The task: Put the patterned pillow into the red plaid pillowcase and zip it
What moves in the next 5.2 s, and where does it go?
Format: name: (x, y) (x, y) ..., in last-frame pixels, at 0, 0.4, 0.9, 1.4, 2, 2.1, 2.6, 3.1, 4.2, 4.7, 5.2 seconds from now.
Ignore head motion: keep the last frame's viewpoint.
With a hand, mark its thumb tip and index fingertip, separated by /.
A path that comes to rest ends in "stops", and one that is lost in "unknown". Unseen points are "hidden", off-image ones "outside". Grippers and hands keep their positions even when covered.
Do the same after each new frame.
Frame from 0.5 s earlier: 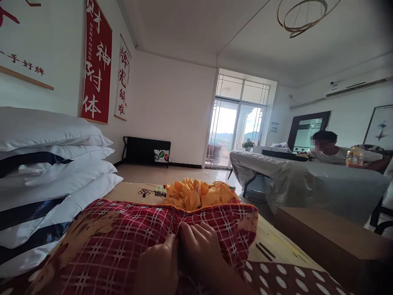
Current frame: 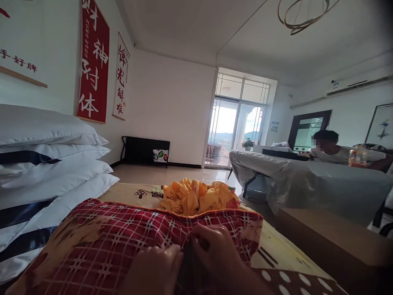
pillow in red plaid pillowcase: (146, 247) (162, 239) (154, 255) (146, 246) (142, 263) (143, 265) (141, 273) (133, 276) (134, 274) (130, 271) (118, 270)
left hand: (178, 245)/(180, 261) (195, 222)/(203, 223) (191, 201)/(188, 208) (189, 169)/(189, 174) unknown
right hand: (196, 235)/(193, 243) (199, 229)/(198, 238) (194, 225)/(193, 231) (195, 193)/(195, 199) (201, 220)/(197, 224) (205, 230)/(197, 227) (210, 225)/(203, 224) (208, 231)/(206, 242) (201, 221)/(196, 224) (180, 235)/(182, 233) (187, 240)/(193, 254)

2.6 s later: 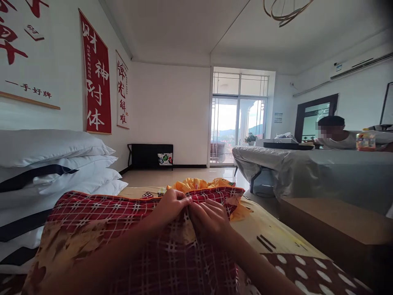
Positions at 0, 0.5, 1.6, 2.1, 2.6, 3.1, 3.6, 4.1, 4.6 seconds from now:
pillow in red plaid pillowcase: (142, 242) (137, 246) (139, 248) (140, 256) (129, 250) (133, 254) (130, 254) (130, 255) (127, 259)
left hand: (194, 198)/(187, 207) (186, 188)/(183, 197) (183, 203)/(186, 201) (160, 238)/(165, 239) outside (191, 219)/(180, 230) (188, 221)/(185, 232) (184, 215)/(190, 212) (195, 212)/(190, 219)
right hand: (193, 208)/(188, 208) (193, 213)/(192, 222) (191, 209)/(189, 212) (180, 226)/(182, 224) (182, 225)/(188, 236) (191, 256)/(183, 241) (190, 220)/(186, 222) (189, 217)/(190, 223) (195, 211)/(194, 214)

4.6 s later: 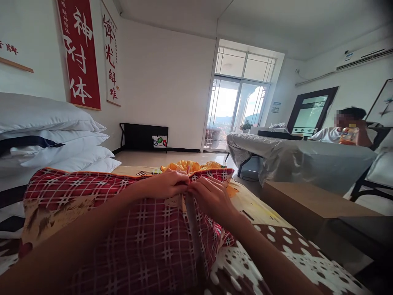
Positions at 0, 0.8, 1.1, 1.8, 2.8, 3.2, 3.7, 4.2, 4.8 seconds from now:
pillow in red plaid pillowcase: (123, 228) (129, 224) (129, 222) (128, 223) (130, 220) (129, 219) (124, 221) (127, 222) (125, 226)
left hand: (190, 188)/(185, 194) (181, 181)/(184, 185) (180, 201)/(185, 201) (175, 205)/(178, 210) (181, 184)/(174, 192) (182, 189)/(186, 195) (187, 209)/(184, 216) (182, 199)/(182, 205) (184, 220)/(187, 223)
right hand: (191, 187)/(189, 190) (191, 204)/(186, 206) (189, 201)/(186, 203) (189, 200)/(186, 203) (189, 213)/(185, 213) (192, 217)/(188, 219) (194, 217)/(188, 218) (197, 229)/(191, 229) (197, 224)/(192, 226)

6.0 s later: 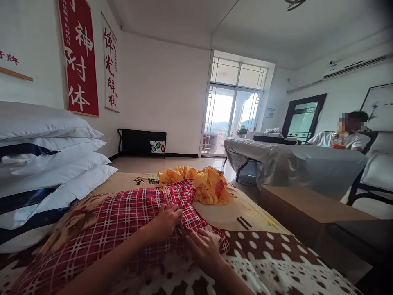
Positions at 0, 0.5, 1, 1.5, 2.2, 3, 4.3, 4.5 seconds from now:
pillow in red plaid pillowcase: (120, 236) (120, 234) (119, 232) (122, 226) (124, 231) stops
left hand: (178, 217)/(181, 221) (182, 236)/(187, 236) (178, 234)/(180, 237) (184, 225)/(184, 229) (184, 239)/(184, 237) (178, 253)/(179, 254) (176, 230)/(183, 230) (175, 230)/(182, 228)
right hand: (191, 240)/(185, 241) (193, 236)/(188, 239) (189, 232)/(188, 237) (187, 230)/(185, 236) (189, 235)/(186, 236) (189, 236)/(186, 238) (188, 239)/(183, 239) (188, 240)/(183, 244)

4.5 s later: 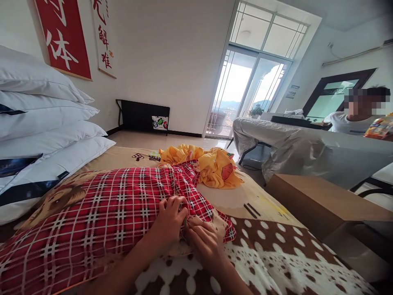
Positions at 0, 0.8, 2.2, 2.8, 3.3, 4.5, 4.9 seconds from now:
left hand: (177, 218)/(185, 217) (189, 225)/(190, 229) (189, 228)/(193, 226) (186, 222)/(190, 226) stops
right hand: (192, 233)/(186, 236) (195, 234)/(190, 233) (195, 236)/(190, 234) (191, 238)/(190, 243) (191, 233)/(189, 242) (198, 239)/(186, 232) (198, 238)/(187, 232)

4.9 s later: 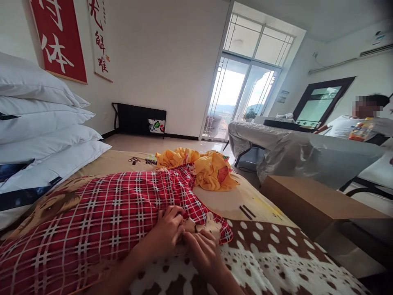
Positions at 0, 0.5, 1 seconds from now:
right hand: (193, 242)/(183, 235) (192, 240)/(183, 234) (188, 245)/(182, 253)

